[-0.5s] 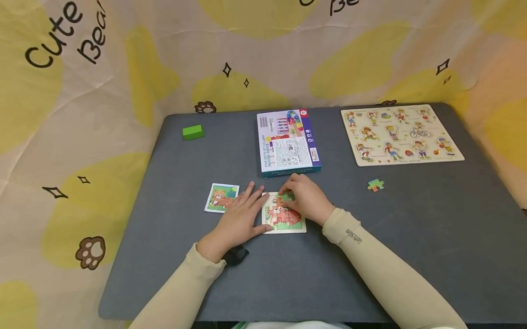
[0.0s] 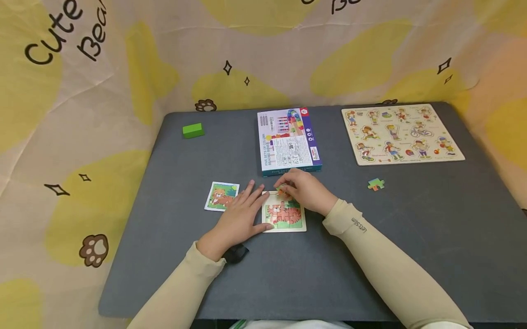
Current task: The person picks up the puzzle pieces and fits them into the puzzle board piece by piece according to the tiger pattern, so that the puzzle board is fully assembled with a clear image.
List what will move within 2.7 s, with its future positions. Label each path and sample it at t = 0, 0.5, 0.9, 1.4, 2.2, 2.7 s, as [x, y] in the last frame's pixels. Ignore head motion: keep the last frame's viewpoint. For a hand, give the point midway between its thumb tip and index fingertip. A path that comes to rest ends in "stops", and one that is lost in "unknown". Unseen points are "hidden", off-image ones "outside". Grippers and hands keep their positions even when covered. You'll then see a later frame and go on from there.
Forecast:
small green jigsaw piece: [282, 195] [272, 199] stops
right hand: [275, 190] [266, 200] [264, 197] [263, 198] [274, 215] [371, 189]

